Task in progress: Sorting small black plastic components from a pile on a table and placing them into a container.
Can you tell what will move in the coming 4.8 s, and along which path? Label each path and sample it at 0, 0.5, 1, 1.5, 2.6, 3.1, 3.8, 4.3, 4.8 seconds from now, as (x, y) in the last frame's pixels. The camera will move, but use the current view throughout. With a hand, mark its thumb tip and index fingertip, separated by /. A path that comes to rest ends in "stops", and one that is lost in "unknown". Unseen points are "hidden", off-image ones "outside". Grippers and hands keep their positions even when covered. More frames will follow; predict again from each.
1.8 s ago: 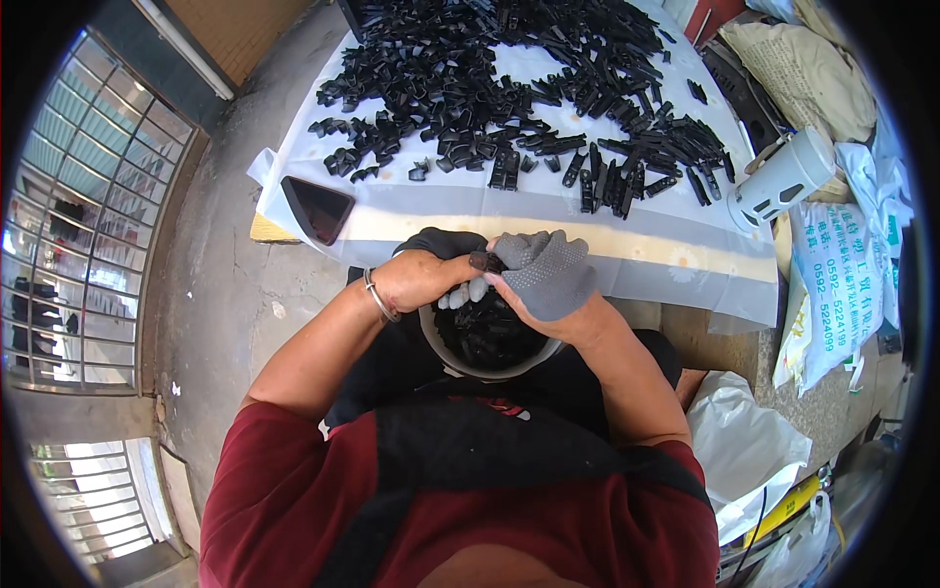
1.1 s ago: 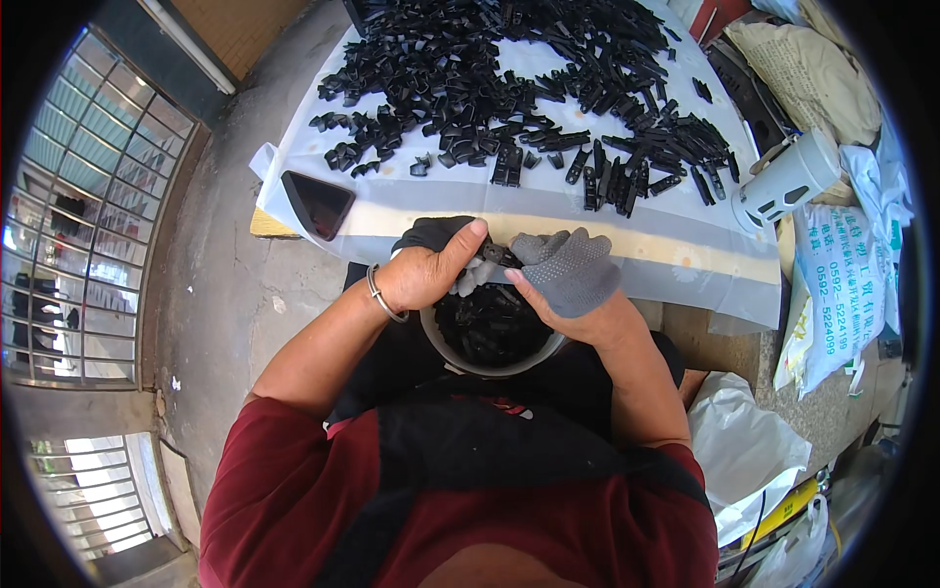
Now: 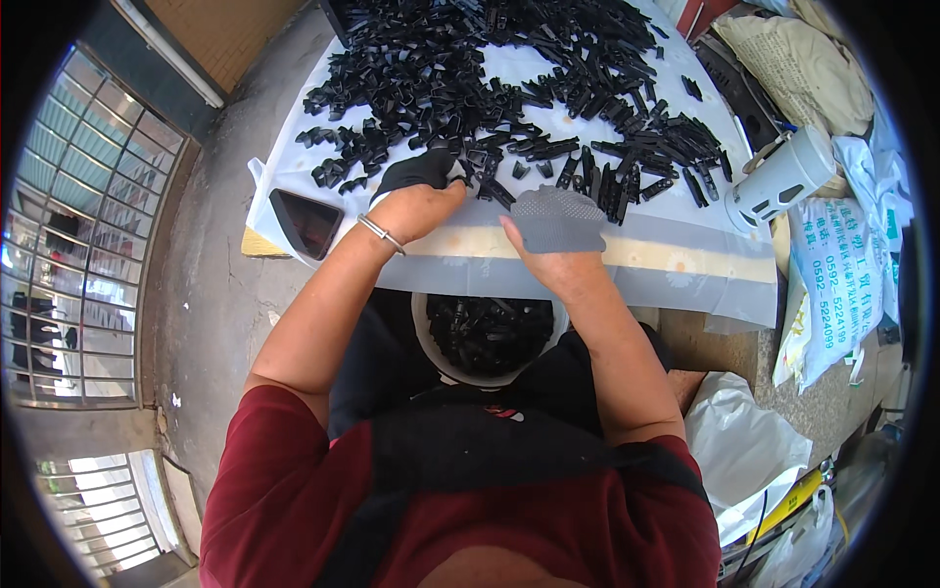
long black plastic strip: (499, 193) (458, 245) (467, 263) (447, 291) hidden hidden hidden hidden hidden
long black plastic strip: (488, 176) (488, 176) (488, 176) (488, 176) (492, 249) (495, 269) (485, 277) hidden hidden
small black plastic clip: hidden (405, 182) (405, 182) (405, 182) hidden (474, 267) hidden hidden hidden
left hand: (465, 180)/(458, 165) (454, 230)/(467, 244) (440, 220)/(458, 243) (447, 239)/(438, 245) (485, 246)/(487, 236) (466, 243)/(482, 254) (486, 258)/(486, 267) (503, 347)/(510, 332) (516, 353)/(521, 341)
right hand: (510, 219)/(525, 202) (478, 256)/(477, 227) (491, 274)/(496, 250) (470, 285)/(486, 275) (492, 258)/(498, 235) (509, 283)/(518, 262) (493, 293)/(495, 274) (613, 225)/(621, 215) (608, 212)/(620, 202)

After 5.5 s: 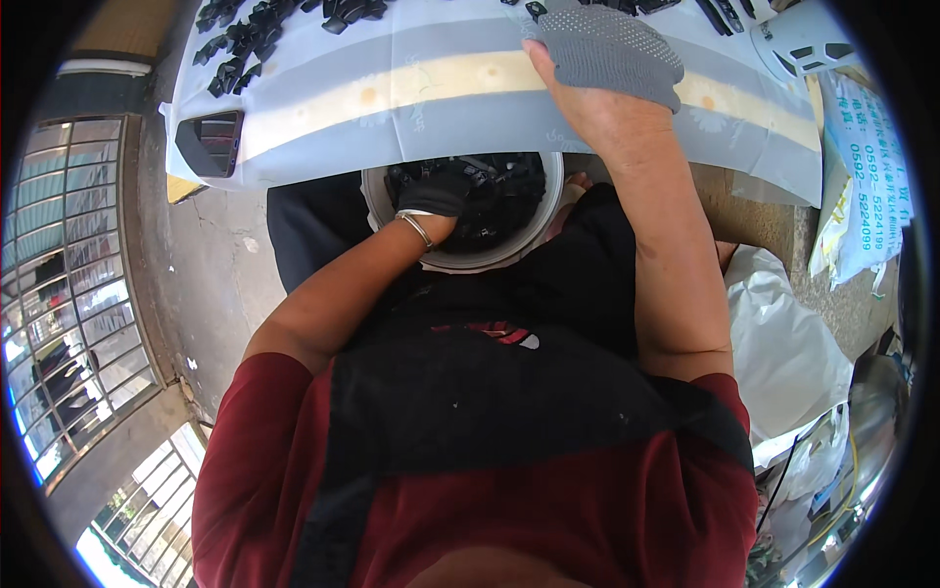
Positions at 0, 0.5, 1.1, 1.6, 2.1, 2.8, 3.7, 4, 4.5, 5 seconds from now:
long black plastic strip: (536, 10) (533, 14) (501, 20) (423, 184) (453, 128) (463, 77) (458, 139) hidden hidden hidden
long black plastic strip: hidden hidden hidden hidden hidden hidden hidden hidden (522, 37) (553, 26)
left hand: (468, 193)/(473, 181) (508, 189)/(503, 179) (478, 182)/(475, 170) (431, 195)/(453, 179) (425, 124)/(453, 146) (400, 74)/(441, 98) (427, 59)/(403, 68) (457, 3)/outside (414, 48)/(403, 42) (412, 54)/(397, 46)
right hand: (543, 35)/(559, 26) (550, 41)/(565, 33) (517, 48)/(523, 26) (449, 196)/(411, 161) (451, 144)/(452, 107) (451, 116)/(472, 78) (504, 66)/(528, 48) (564, 33)/(562, 19) (552, 48)/(556, 25) (568, 38)/(579, 17)

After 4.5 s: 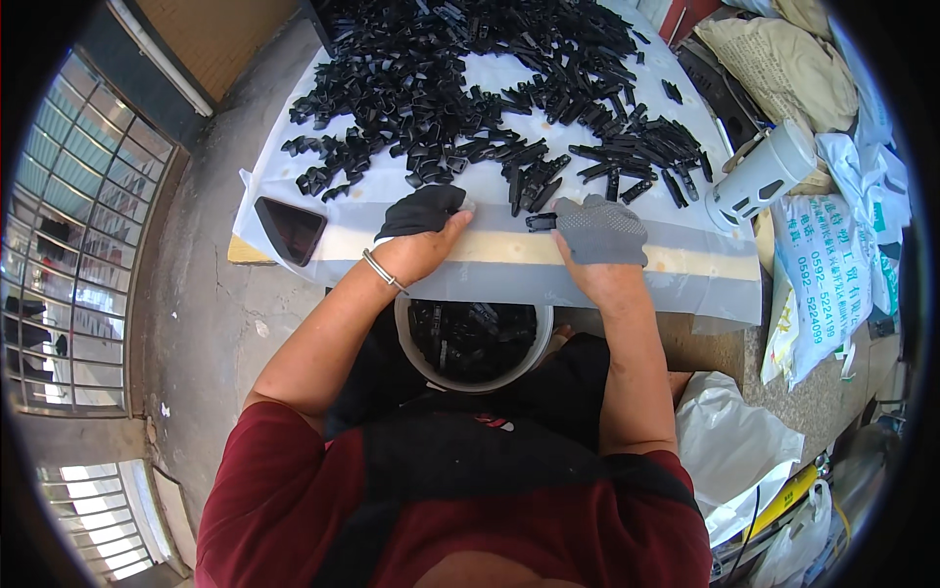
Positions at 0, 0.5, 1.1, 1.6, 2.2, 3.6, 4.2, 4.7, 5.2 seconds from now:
long black plastic strip: (543, 222) (565, 217) (565, 217) (565, 217) (565, 217) hidden (538, 219) (486, 245) (481, 268)
long black plastic strip: hidden (584, 200) (494, 261) (489, 268) (489, 266) hidden hidden hidden hidden
left hand: (467, 214)/(458, 205) (464, 217)/(453, 207) (484, 256)/(489, 251) (462, 228)/(471, 252) (483, 253)/(484, 267) (421, 198)/(421, 181) (406, 199)/(398, 186) (467, 247)/(480, 244) (480, 249)/(477, 271)
right hand: (560, 229)/(565, 210) (573, 222)/(582, 204) (484, 278)/(495, 250) (501, 273)/(502, 256) (501, 262)/(498, 264) (566, 228)/(557, 213) (530, 231)/(530, 213) (492, 263)/(495, 237) (485, 283)/(491, 255)

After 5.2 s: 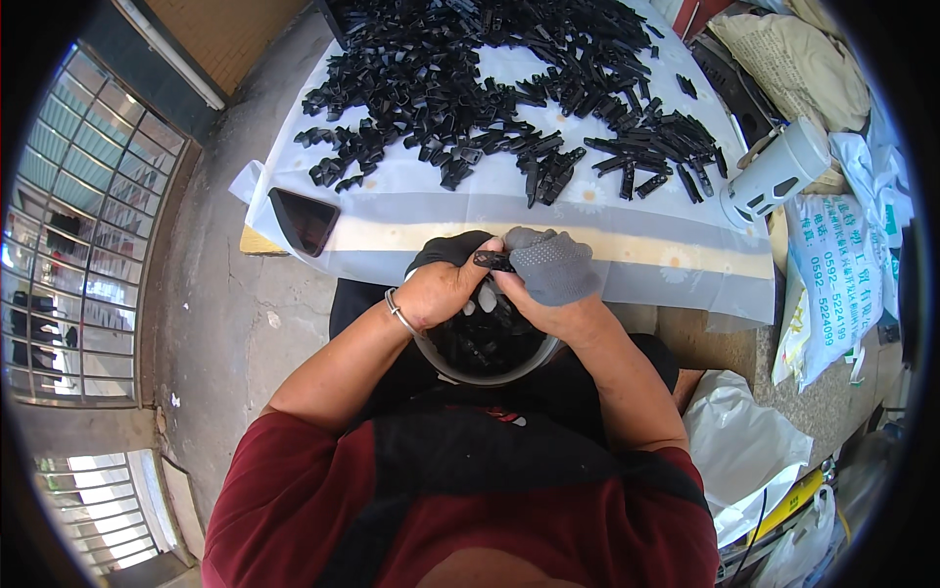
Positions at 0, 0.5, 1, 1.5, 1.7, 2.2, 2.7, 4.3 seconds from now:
long black plastic strip: (493, 260) (492, 253) (475, 262) (470, 268) hidden hidden hidden hidden
long black plastic strip: hidden hidden hidden hidden hidden (511, 182) (476, 254) (489, 251)
left hand: (492, 241)/(489, 263) (456, 215)/(471, 248) (461, 238)/(467, 257) (463, 245)/(461, 265) (452, 213)/(429, 206) (427, 178)/(422, 168) (464, 240)/(469, 250) (455, 221)/(463, 250)
right hand: (497, 275)/(504, 247) (497, 268)/(508, 251) (477, 272)/(489, 264) (471, 281)/(485, 271) (523, 228)/(521, 213) (526, 196)/(529, 176) (471, 267)/(478, 236) (498, 274)/(511, 248)

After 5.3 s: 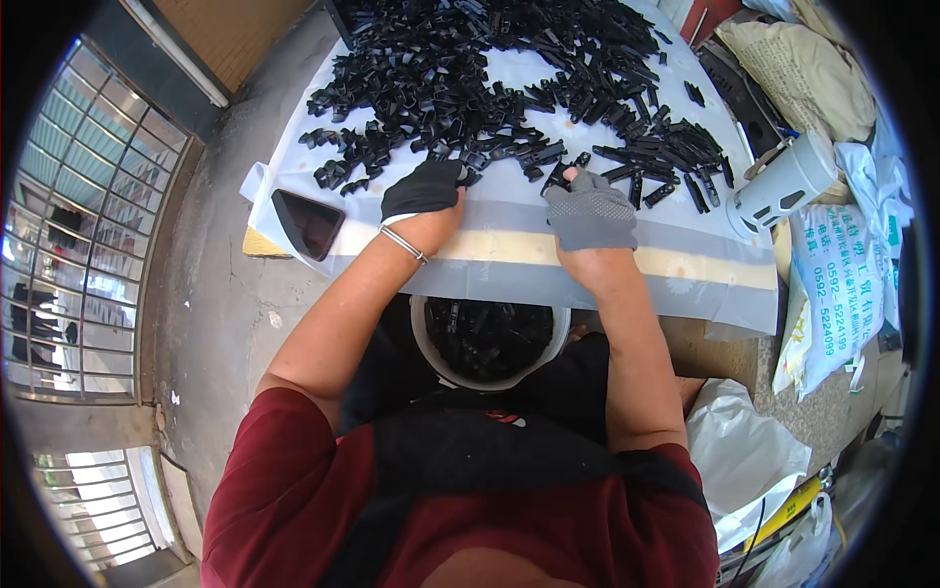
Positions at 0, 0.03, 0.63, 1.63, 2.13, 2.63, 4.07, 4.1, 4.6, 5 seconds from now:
long black plastic strip: (547, 219) (547, 219) (479, 253) (493, 260) (480, 285) hidden hidden hidden hidden hidden
long black plastic strip: (584, 203) (584, 203) (584, 203) (584, 203) (584, 203) (561, 204) (491, 263) (490, 262) (478, 274) hidden
long black plastic strip: (555, 176) (555, 176) (555, 176) (555, 176) (555, 176) (555, 176) (555, 176) (555, 176) (555, 176) (536, 184)
left hand: (459, 189)/(454, 170) (462, 189)/(459, 170) (480, 241)/(488, 229) (470, 228)/(478, 247) (467, 214)/(446, 201) (474, 198)/(474, 179) (470, 228)/(474, 250) (469, 227)/(474, 250) (474, 247)/(473, 267) (456, 168)/(465, 151)
right hand: (574, 212)/(560, 190) (572, 213)/(556, 190) (484, 270)/(495, 245) (507, 276)/(520, 262) (537, 238)/(557, 219) (564, 217)/(577, 205) (500, 279)/(513, 265) (501, 277)/(513, 265) (478, 295)/(485, 273) (555, 181)/(572, 178)

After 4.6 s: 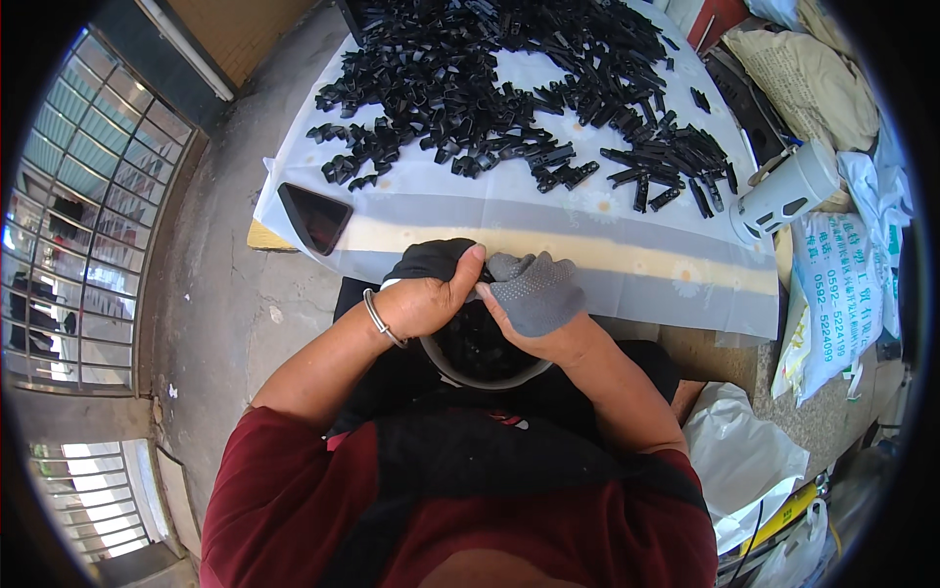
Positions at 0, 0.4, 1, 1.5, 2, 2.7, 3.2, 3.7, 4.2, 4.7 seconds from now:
long black plastic strip: (582, 173) (578, 182) (573, 192) (500, 251) (493, 273) (483, 262) hidden hidden hidden hidden
long black plastic strip: (554, 179) (542, 185) (532, 196) (532, 196) (532, 196) (532, 196) (520, 200) (488, 256) (499, 241) (491, 256)
small black plastic clip: hidden hidden hidden (451, 186) (451, 186) (451, 186) (457, 201) (464, 217) (472, 235) (478, 247)
left hand: (480, 247)/(478, 267) (461, 167)/(470, 151) (433, 184)/(449, 175) (493, 228)/(506, 238) (474, 228)/(501, 247) (476, 239)/(480, 258) (457, 194)/(452, 180) (477, 248)/(484, 196) (460, 222)/(479, 239) (472, 226)/(477, 246)
right hand: (483, 295)/(490, 273) (561, 182)/(577, 179) (589, 215)/(596, 206) (508, 263)/(515, 241) (501, 287)/(497, 256) (490, 275)/(504, 265) (537, 206)/(545, 188) (494, 266)/(496, 238) (502, 262)/(511, 235) (499, 274)/(507, 258)

